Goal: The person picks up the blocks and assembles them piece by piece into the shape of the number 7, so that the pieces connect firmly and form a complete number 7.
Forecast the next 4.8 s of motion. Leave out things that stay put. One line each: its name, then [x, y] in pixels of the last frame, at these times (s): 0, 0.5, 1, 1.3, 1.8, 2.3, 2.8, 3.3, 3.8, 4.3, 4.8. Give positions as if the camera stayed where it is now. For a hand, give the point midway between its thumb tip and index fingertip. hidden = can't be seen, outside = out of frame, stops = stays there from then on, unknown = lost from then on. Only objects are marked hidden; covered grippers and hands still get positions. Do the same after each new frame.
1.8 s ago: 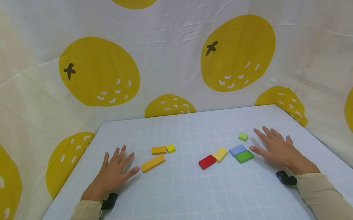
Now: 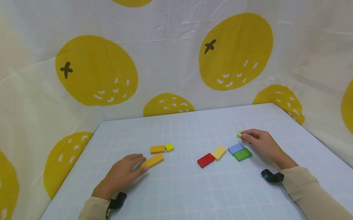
left hand: [146, 165] [151, 162] [153, 160] [154, 161] [153, 163] [153, 163] [152, 163] [152, 163] [152, 162] stops
right hand: [244, 134] [237, 133] [229, 135] [222, 138] [214, 147] [210, 152] [210, 155] [209, 157] [209, 154] [208, 157] [208, 157]

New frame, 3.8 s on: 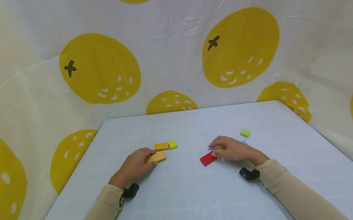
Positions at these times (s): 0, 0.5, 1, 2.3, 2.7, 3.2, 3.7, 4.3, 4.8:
long orange block: [155, 158] [156, 157] [156, 157] [168, 159] [172, 159] [180, 159] [182, 161] stops
left hand: [155, 160] [156, 159] [156, 159] [172, 159] [175, 160] [182, 158] [186, 154] stops

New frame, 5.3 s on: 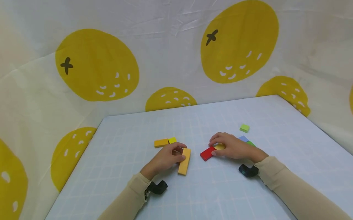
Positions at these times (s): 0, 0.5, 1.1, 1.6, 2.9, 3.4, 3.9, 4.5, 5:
left hand: [186, 154] [187, 154] [187, 155] [187, 158] [188, 157] [181, 152] [169, 145] [158, 140] [156, 140]

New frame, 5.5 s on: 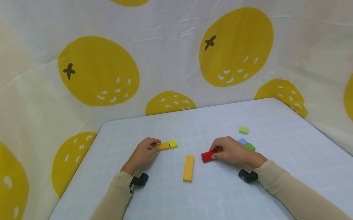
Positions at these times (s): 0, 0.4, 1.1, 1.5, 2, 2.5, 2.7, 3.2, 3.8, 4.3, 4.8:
red block: [209, 156] [209, 156] [209, 148] [205, 145] [201, 143] [198, 145] [199, 145] [197, 144] [193, 144] stops
right hand: [211, 157] [210, 157] [209, 148] [205, 145] [202, 143] [196, 141] [197, 142] [195, 141] [191, 141] stops

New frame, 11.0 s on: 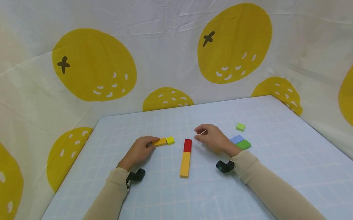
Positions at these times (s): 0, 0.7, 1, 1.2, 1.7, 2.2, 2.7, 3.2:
right hand: [195, 135] [220, 128] [225, 128] [229, 127] [241, 128] [242, 136] [243, 140] [243, 139]

